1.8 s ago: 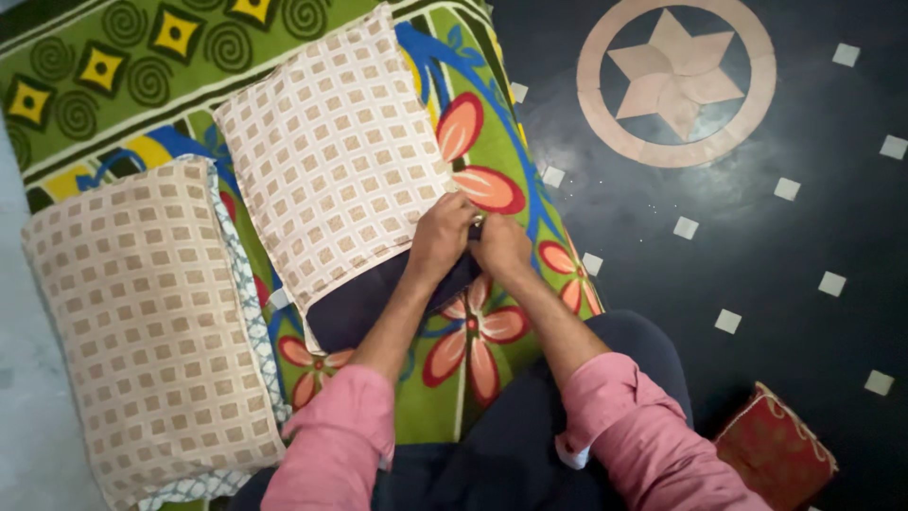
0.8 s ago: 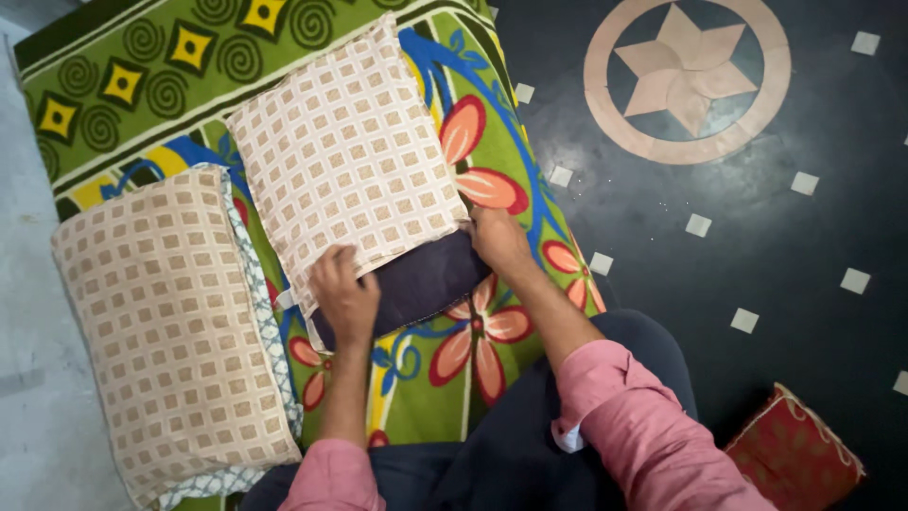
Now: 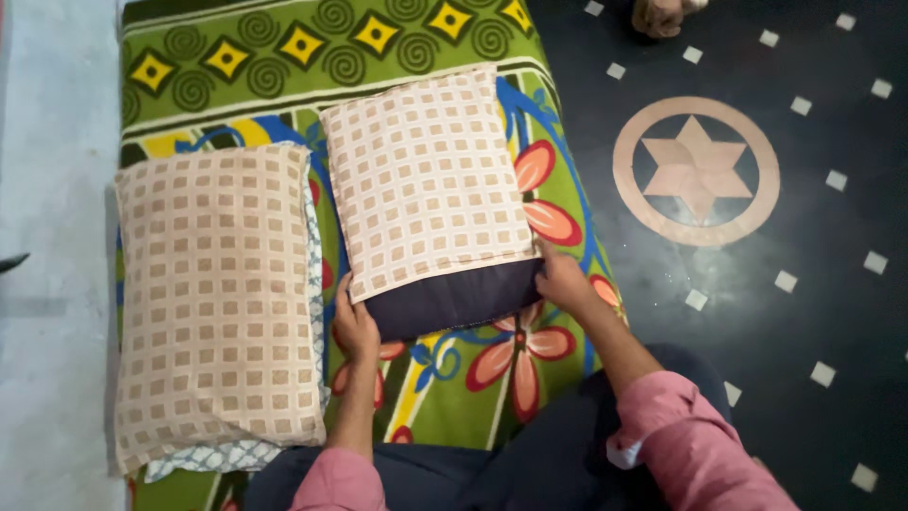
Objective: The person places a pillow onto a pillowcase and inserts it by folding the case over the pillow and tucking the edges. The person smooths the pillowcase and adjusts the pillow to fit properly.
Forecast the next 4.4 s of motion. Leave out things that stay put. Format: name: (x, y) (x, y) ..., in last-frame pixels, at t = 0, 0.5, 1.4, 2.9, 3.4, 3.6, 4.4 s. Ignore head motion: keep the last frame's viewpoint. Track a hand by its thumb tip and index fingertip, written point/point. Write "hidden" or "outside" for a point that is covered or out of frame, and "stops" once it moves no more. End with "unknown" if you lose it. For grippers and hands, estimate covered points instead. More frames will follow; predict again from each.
cream checkered pillowcase: (428, 182) (416, 181) (425, 182) (406, 197) (409, 202) (409, 203) (396, 187)
navy blue pillow: (454, 297) (444, 296) (473, 295) (447, 282) (443, 285) (443, 284) (443, 268)
left hand: (356, 289)/(351, 274) (341, 283)/(344, 269) (363, 328)/(360, 331) (393, 323)/(378, 299) (392, 318)/(386, 311) (387, 309)/(381, 305) (383, 318)/(376, 311)
right hand: (540, 280)/(538, 242) (518, 300)/(507, 240) (421, 342)/(403, 300) (402, 308)/(387, 286) (404, 309)/(387, 288) (402, 312)/(387, 293) (421, 288)/(382, 267)

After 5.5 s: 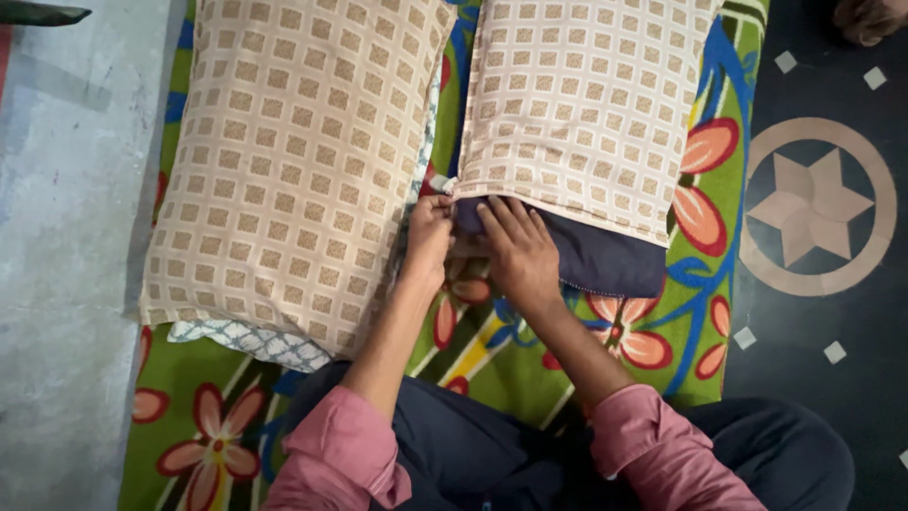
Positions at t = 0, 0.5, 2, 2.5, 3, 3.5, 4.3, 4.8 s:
cream checkered pillowcase: (582, 99) (574, 106) (573, 110) (582, 103) (580, 99) (584, 109) (572, 114) (582, 127)
navy blue pillow: (575, 251) (574, 257) (578, 256) (586, 239) (606, 213) (601, 249) (575, 244) (582, 247)
left hand: (453, 215)/(450, 201) (460, 224)/(439, 221) (468, 225)/(466, 213) (458, 241)/(466, 222) (542, 282)/(529, 243) (521, 258)/(509, 233) (515, 253)/(515, 215) (552, 281)/(559, 248)
right hand: (493, 239)/(482, 207) (482, 241)/(473, 209) (504, 262)/(486, 232) (555, 252)/(530, 221) (552, 229)/(532, 199) (546, 289)/(533, 260) (558, 295)/(574, 279) (578, 276)/(596, 244)

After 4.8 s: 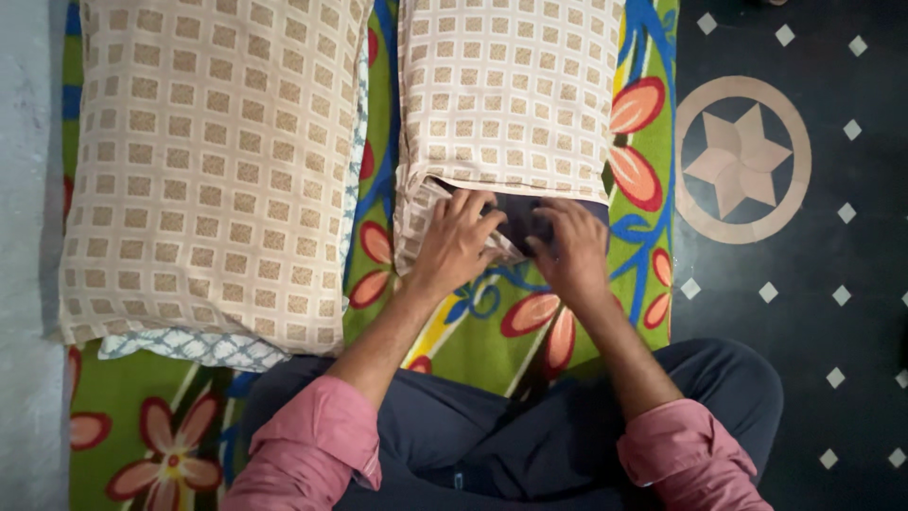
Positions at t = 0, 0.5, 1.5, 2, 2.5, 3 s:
cream checkered pillowcase: (508, 97) (497, 93) (487, 76) (475, 73) (489, 64) (495, 71)
navy blue pillow: (525, 217) (527, 223) (525, 159) (508, 158) (506, 148) (539, 165)
left hand: (500, 254)/(501, 220) (498, 254)/(480, 235) (514, 162)/(488, 159) (488, 135)/(491, 114) (492, 127)/(491, 106) (524, 164)/(528, 146)
right hand: (526, 246)/(538, 213) (572, 219)/(590, 235) (540, 185)/(563, 177) (537, 203)/(543, 195) (530, 206)/(524, 170) (528, 221)/(530, 198)

